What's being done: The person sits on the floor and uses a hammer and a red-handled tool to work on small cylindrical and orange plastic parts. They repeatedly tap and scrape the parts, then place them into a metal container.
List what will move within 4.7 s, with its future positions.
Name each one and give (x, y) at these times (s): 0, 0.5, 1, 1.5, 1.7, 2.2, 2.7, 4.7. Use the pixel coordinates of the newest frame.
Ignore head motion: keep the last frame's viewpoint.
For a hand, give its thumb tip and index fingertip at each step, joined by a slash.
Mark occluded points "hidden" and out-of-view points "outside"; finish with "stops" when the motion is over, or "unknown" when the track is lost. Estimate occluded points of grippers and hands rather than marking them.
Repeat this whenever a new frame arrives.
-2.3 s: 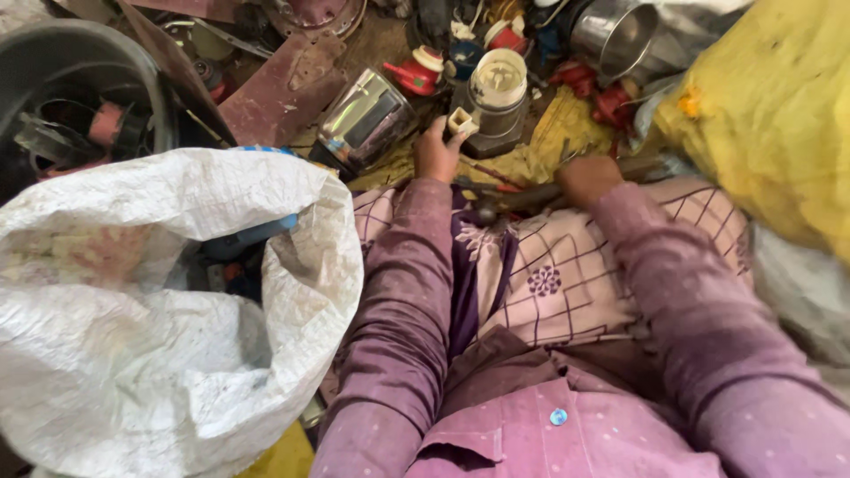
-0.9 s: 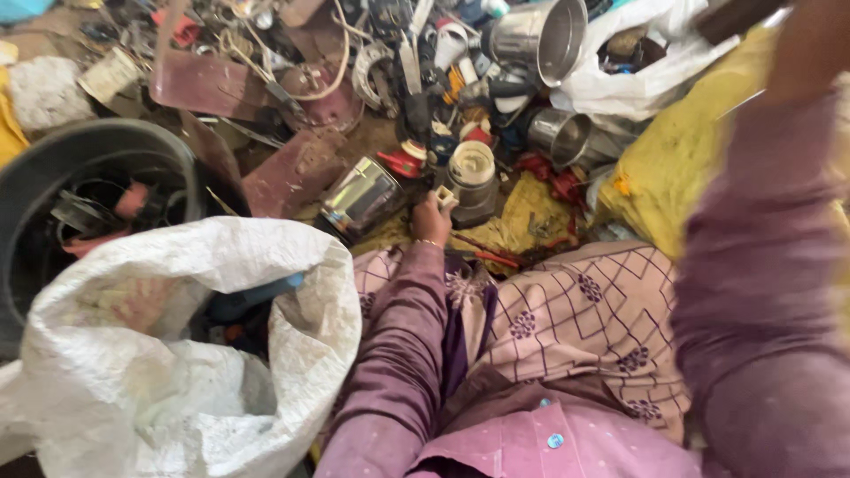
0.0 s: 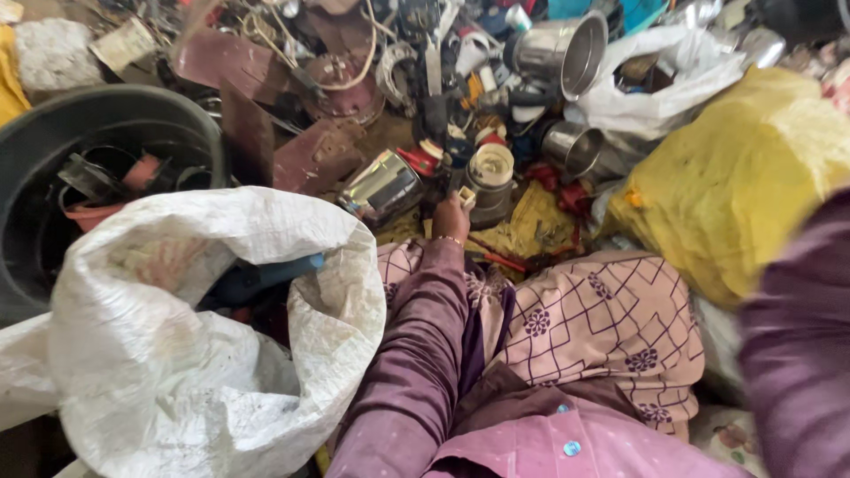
wooden-handled hammer: (649, 89) (595, 108) (666, 102) (750, 93) (659, 116) (536, 146) hidden hidden
right hand: (725, 40)/(759, 53) (599, 141)/(590, 165) unknown

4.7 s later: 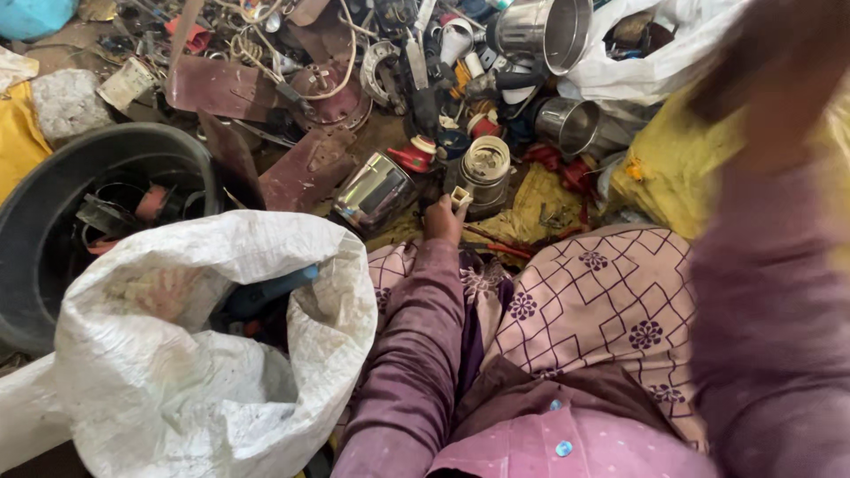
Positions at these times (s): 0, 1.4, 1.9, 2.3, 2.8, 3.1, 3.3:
left hand: (473, 193)/(456, 195) (493, 179)/(470, 156) (385, 143)/(348, 149) unknown
right hand: (712, 21)/(723, 1) (523, 225)/(531, 229) (529, 218)/(533, 223) (522, 156)/(523, 166) (510, 181)/(513, 175) (506, 199)/(506, 189) (514, 188)/(515, 181)

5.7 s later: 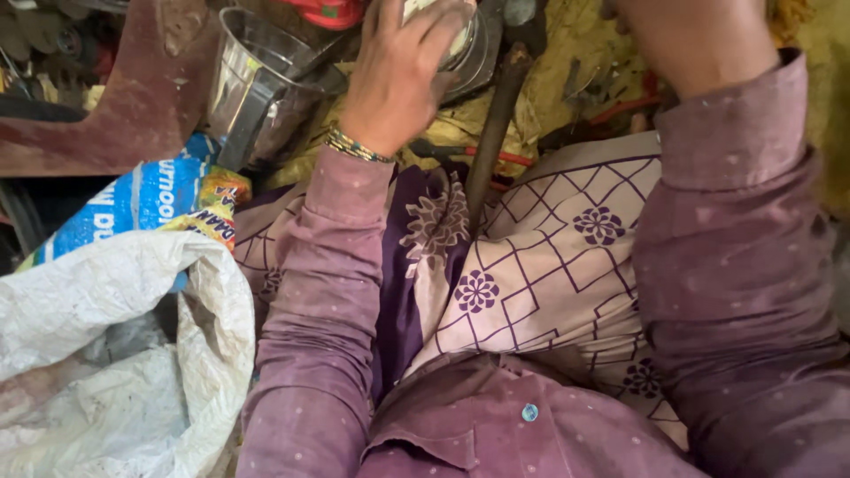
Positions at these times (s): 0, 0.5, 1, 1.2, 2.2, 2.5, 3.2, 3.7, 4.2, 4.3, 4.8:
steel mixer jar with cream handle: (452, 37) (460, 38) (444, 40) (447, 39) (449, 38) (449, 38) (449, 38) (458, 40) (470, 23) stops
broken cream plastic fragment: (438, 19) (453, 20) (384, 38) (411, 41) (384, 35) (359, 31) hidden hidden hidden hidden hidden
left hand: (446, 75)/(464, 14) (474, 48)/(479, 21) (422, 41)/(393, 23) (458, 54)/(399, 2) (394, 42)/(379, 24) (370, 24)/(359, 16) unknown

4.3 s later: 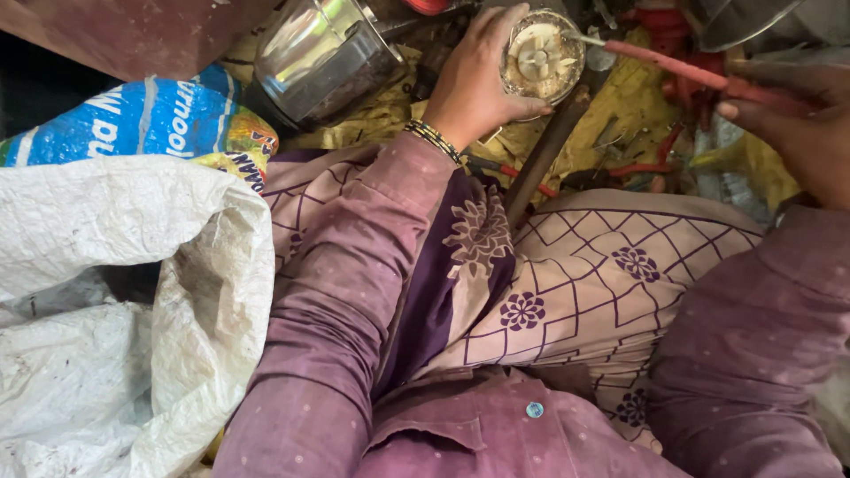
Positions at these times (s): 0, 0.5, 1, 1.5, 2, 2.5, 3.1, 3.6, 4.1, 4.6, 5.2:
steel mixer jar with cream handle: (542, 60) (541, 61) (532, 61) (532, 77) (532, 81) (530, 74) (530, 86) (534, 61) stops
red-handled screwdriver: (688, 70) (683, 67) (666, 65) (620, 139) (611, 146) (620, 135) (639, 146) (638, 131) (641, 114) (629, 129) (601, 137)
left hand: (542, 109)/(522, 2) (543, 111)/(523, 3) (528, 106)/(517, 2) (531, 127)/(531, 18) (522, 125)/(540, 19) (514, 123)/(551, 14) (527, 110)/(538, 38) (526, 123)/outside (526, 117)/(543, 0) (523, 114)/(542, 2) (520, 113)/outside
right hand: (722, 107)/(744, 64) (725, 104)/(741, 67) (702, 102)/(716, 67) (646, 190)/(665, 160) (625, 194)/(647, 167) (646, 183)/(659, 153) (678, 213)/(690, 181) (682, 196)/(685, 162) (699, 164)/(691, 125) (669, 181)/(669, 147) (622, 198)/(625, 173)

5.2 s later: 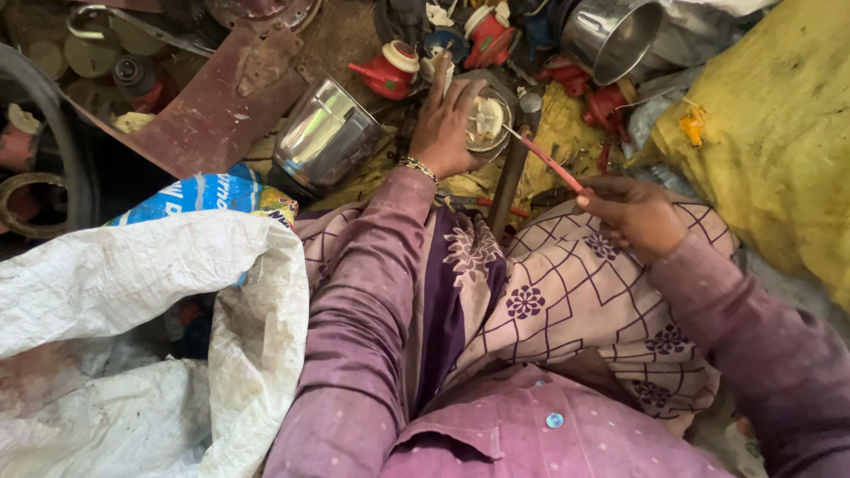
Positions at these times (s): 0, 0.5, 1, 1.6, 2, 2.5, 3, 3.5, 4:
steel mixer jar with cream handle: (485, 122) (485, 121) (483, 121) (485, 122) (484, 120) (473, 116) (470, 116) (472, 117) (462, 124)
red-handled screwdriver: (551, 163) (559, 166) (557, 183) (555, 176) (552, 171) (545, 163) (540, 168) (548, 167) (541, 173)
left hand: (484, 160)/(478, 77) (489, 160)/(482, 79) (500, 164)/(489, 82) (495, 133)/(488, 91) (502, 125)/(490, 87) (493, 108)/(477, 79) (478, 82)/(478, 66) (467, 89)/(478, 58) (460, 83)/(467, 69)
right hand: (581, 205)/(579, 187) (596, 200)/(593, 178) (582, 223)/(587, 198) (571, 211)/(581, 191) (568, 208)/(577, 189) (558, 198)/(568, 176) (552, 199)/(563, 174) (559, 204)/(567, 180) (561, 212)/(563, 189)

